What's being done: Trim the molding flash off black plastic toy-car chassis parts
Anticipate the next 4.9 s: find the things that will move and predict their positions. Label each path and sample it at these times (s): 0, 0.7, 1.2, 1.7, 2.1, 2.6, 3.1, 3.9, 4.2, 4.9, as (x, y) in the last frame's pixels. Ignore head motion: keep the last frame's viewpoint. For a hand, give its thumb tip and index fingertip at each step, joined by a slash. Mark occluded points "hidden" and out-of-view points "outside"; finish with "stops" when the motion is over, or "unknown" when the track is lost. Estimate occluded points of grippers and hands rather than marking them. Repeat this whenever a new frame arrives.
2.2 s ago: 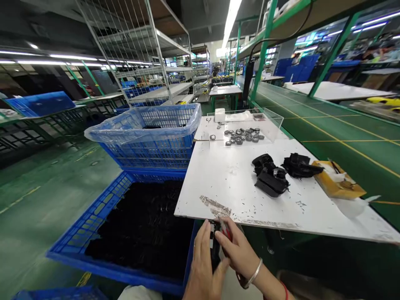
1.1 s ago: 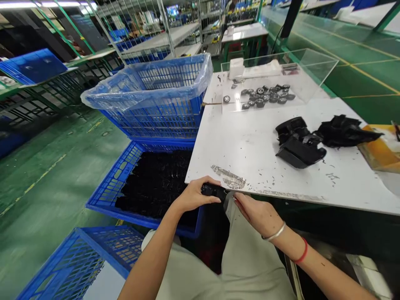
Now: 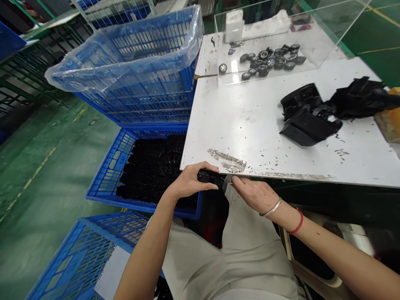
red-handled trimming knife: (233, 181) (229, 181) (228, 181) (235, 184) (233, 183) (229, 183) (234, 184) (233, 186) (244, 185) (368, 131)
black plastic toy-car chassis: (210, 178) (210, 177) (208, 177) (207, 176) (208, 177) (208, 178) (209, 177) (210, 181) (212, 188) (208, 143)
left hand: (218, 188)/(217, 172) (221, 188)/(218, 173) (220, 188)/(218, 172) (219, 188)/(218, 172) (218, 188)/(217, 172) (218, 188)/(217, 173) (220, 188)/(217, 171) (220, 193)/(216, 177) (224, 204)/(220, 184) (218, 144)/(216, 134)
right hand: (237, 184)/(236, 185) (234, 183)/(234, 185) (230, 182)/(232, 185) (236, 188)/(236, 190) (233, 186)/(234, 189) (227, 186)/(230, 189) (234, 186)/(237, 189) (230, 187)/(226, 191) (232, 187)/(229, 189) (336, 132)/(342, 124)

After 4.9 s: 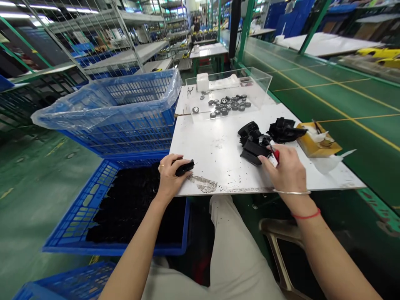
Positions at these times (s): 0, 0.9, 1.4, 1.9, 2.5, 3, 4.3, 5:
red-handled trimming knife: (276, 153) (217, 221) (218, 213) (219, 205) (215, 203) (213, 203) (213, 205) (215, 205)
black plastic toy-car chassis: (255, 152) (200, 216) (203, 220) (204, 217) (197, 203) stops
left hand: (190, 169)/(187, 162) (186, 228)/(191, 199) (200, 224)/(197, 201) (211, 217)/(206, 204) (204, 209)/(200, 195) stops
right hand: (261, 155)/(264, 149) (215, 211)/(200, 213) (209, 217)/(204, 211) (213, 210)/(210, 204) (215, 205)/(215, 208) (208, 206)/(216, 208) (210, 207)/(216, 213) (223, 205)/(220, 211)

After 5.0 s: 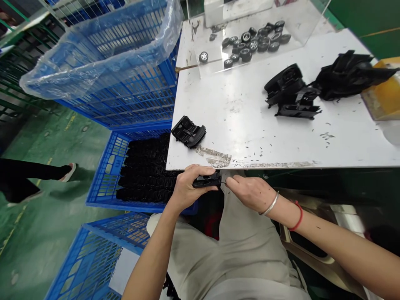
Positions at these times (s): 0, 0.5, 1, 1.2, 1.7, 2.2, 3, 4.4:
red-handled trimming knife: (228, 182) (230, 187) (225, 186) (237, 178) (225, 179) (223, 178) (221, 177) (225, 180)
black plastic toy-car chassis: (207, 181) (208, 184) (214, 199) (211, 183) (204, 177) stops
left hand: (217, 188)/(214, 173) (214, 189)/(210, 175) (223, 229)/(219, 173) (219, 203)/(215, 173) (212, 188)/(210, 171) stops
right hand: (238, 181)/(234, 187) (218, 186)/(220, 186) (213, 191)/(211, 189) (224, 180)/(224, 181) (232, 181)/(227, 182) (234, 181)/(228, 184) (231, 179)/(224, 182) (225, 183)/(231, 187)

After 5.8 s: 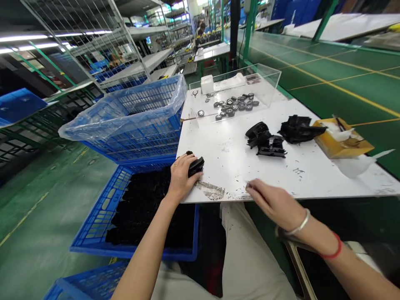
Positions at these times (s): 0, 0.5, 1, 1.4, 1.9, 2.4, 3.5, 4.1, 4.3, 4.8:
red-handled trimming knife: (251, 187) (261, 141) (239, 226) (237, 204) (235, 206) (234, 206) (235, 209) (236, 212) stops
black plastic toy-car chassis: (257, 133) (251, 132) (217, 210) (217, 209) (220, 207) (221, 207) (222, 210) stops
left hand: (201, 171)/(197, 158) (211, 186)/(212, 177) (222, 205)/(220, 191) (227, 218)/(224, 197) (229, 218)/(226, 198) (229, 218)/(226, 199) (230, 219)/(229, 202) stops
right hand: (248, 190)/(247, 192) (255, 143)/(252, 141) (234, 232)/(226, 219) (239, 208)/(237, 211) (230, 213)/(239, 213) (230, 213)/(239, 213) (230, 214)/(239, 216) (236, 217)/(239, 222) (238, 216)/(242, 220) (247, 212)/(248, 222)

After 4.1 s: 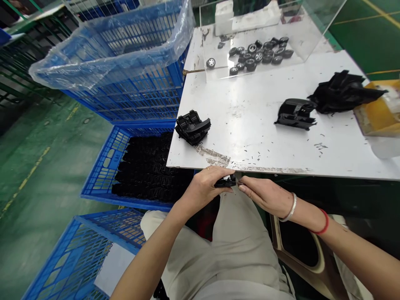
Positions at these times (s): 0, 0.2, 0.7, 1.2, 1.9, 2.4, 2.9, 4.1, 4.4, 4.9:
red-handled trimming knife: (241, 182) (243, 181) (243, 183) (241, 182) (249, 183) (249, 186) (245, 181) (234, 179) (233, 179) (229, 178)
black plastic toy-car chassis: (225, 182) (225, 181) (225, 180) (225, 180) (230, 187) (227, 187) (229, 200) (212, 174) stops
left hand: (233, 190)/(235, 173) (232, 190)/(235, 174) (232, 189)/(235, 172) (232, 189)/(235, 172) (235, 195)/(238, 180) (234, 202)/(229, 171) (235, 228)/(239, 172) (219, 185)/(217, 169) stops
right hand: (240, 187)/(241, 192) (243, 186)/(245, 190) (253, 183)/(251, 192) (242, 185)/(245, 194) (239, 187)/(242, 193) (232, 183)/(230, 181) (229, 184)/(227, 179) (247, 180)/(235, 180) (247, 180)/(236, 181) (241, 179)/(231, 179)

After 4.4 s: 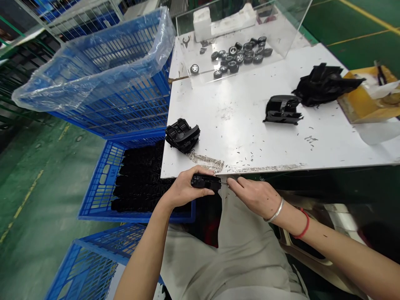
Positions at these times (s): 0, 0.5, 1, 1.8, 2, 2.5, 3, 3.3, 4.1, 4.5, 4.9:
right hand: (242, 184)/(232, 185) (237, 183)/(227, 183) (239, 182)/(232, 186) (233, 183)/(227, 185) (235, 183)/(230, 186) (229, 182)/(225, 185) (234, 187)/(234, 191) (230, 187)/(232, 191) (230, 188)/(234, 191) (233, 182)/(231, 186) (231, 186)/(231, 192)

